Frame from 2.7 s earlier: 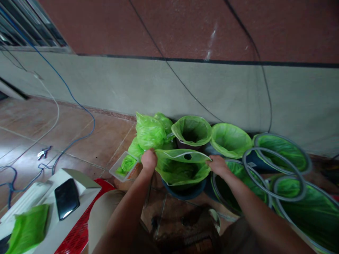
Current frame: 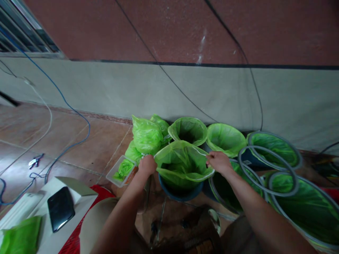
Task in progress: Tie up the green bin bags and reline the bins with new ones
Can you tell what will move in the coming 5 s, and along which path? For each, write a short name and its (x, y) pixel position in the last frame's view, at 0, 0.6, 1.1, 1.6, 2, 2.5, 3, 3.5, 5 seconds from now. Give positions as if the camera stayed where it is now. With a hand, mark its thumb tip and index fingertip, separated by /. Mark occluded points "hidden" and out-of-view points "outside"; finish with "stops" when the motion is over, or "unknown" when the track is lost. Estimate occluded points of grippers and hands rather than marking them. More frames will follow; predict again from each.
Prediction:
green bin bag with white drawstring: (182, 168) (182, 165) (172, 164) (171, 163) (171, 163) (172, 163) (172, 162) (177, 166) (190, 178)
left hand: (152, 163)/(152, 163) (159, 159)/(155, 154) (189, 165)/(191, 169) (191, 173)/(191, 172) (191, 171)/(191, 170) (192, 175)/(192, 171) (189, 175)/(189, 170) (157, 157)/(151, 153) (190, 158)/(192, 161)
right hand: (208, 157)/(207, 163) (208, 161)/(207, 165) (191, 171)/(187, 166) (190, 170)/(185, 167) (192, 172)/(185, 165) (190, 172)/(185, 165) (189, 172)/(185, 166) (195, 168)/(193, 164) (193, 147)/(190, 153)

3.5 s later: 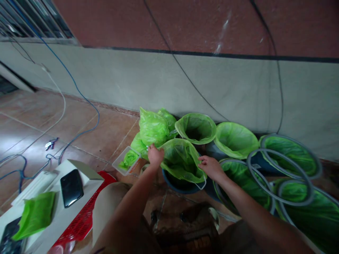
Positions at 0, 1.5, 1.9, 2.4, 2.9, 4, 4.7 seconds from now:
green bin bag with white drawstring: (182, 161) (195, 174) (196, 174) (194, 171) (191, 166) (191, 167) (193, 171)
left hand: (162, 150)/(156, 146) (197, 154)/(198, 158) (193, 159)/(194, 165) (197, 160)/(196, 166) (189, 159)/(191, 159) (184, 155)/(185, 157) (196, 161)/(193, 159)
right hand: (199, 165)/(198, 161) (202, 143)/(197, 149) (210, 137)/(204, 136) (196, 145)/(195, 143) (196, 156)/(192, 158) (205, 155)/(202, 156) (195, 151)/(195, 159)

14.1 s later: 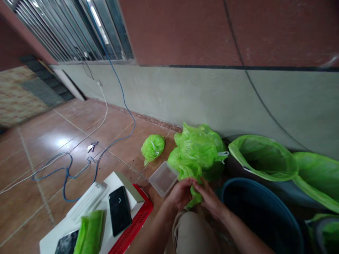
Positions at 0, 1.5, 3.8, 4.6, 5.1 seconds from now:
green bin bag with white drawstring: (153, 147) (167, 141) hidden hidden hidden
thin green bin liner: (194, 192) (193, 172) outside outside outside
left hand: (192, 183)/(193, 181) (172, 150)/(171, 149) outside (228, 209)/(214, 194) outside/(254, 233)
right hand: (195, 184)/(195, 177) (202, 171)/(201, 175) outside outside outside

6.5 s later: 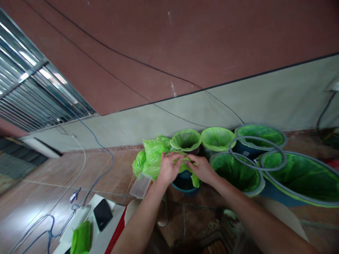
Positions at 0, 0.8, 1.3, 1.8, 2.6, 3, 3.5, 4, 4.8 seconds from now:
thin green bin liner: (186, 168) (160, 146) (157, 142) (164, 143) (163, 154) (164, 155) (159, 145) (145, 197) (152, 248)
left hand: (183, 158)/(186, 159) (126, 156)/(127, 155) (119, 150)/(119, 150) (121, 161)/(121, 162) (125, 167)/(124, 168) (123, 169)/(122, 170) (102, 171)/(101, 169) (102, 185)/(110, 180) (118, 239)/(121, 232)
right hand: (185, 162)/(182, 161) (192, 160)/(188, 158) (196, 159)/(190, 157) (199, 148)/(196, 151) (192, 157)/(192, 154) (209, 150)/(207, 151) (213, 156)/(206, 157) (162, 241)/(158, 243) (180, 186)/(183, 190)

